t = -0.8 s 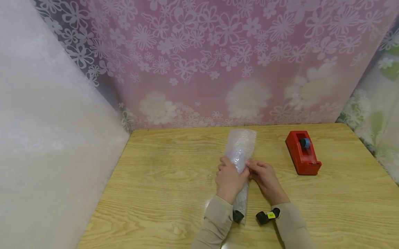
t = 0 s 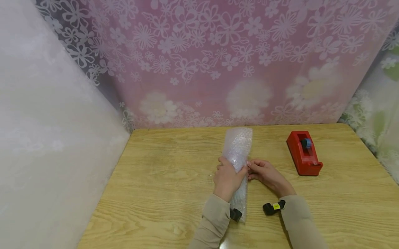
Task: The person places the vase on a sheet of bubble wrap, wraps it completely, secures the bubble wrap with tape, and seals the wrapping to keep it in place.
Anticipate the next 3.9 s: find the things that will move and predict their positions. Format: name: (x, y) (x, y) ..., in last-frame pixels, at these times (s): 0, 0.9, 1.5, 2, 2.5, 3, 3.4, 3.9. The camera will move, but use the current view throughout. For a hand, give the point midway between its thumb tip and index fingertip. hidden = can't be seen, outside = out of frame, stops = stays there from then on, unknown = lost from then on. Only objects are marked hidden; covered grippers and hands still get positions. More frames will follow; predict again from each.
left hand: (237, 162) (236, 162) (237, 161) (233, 162) (235, 162) (233, 160) (231, 157) (230, 155)

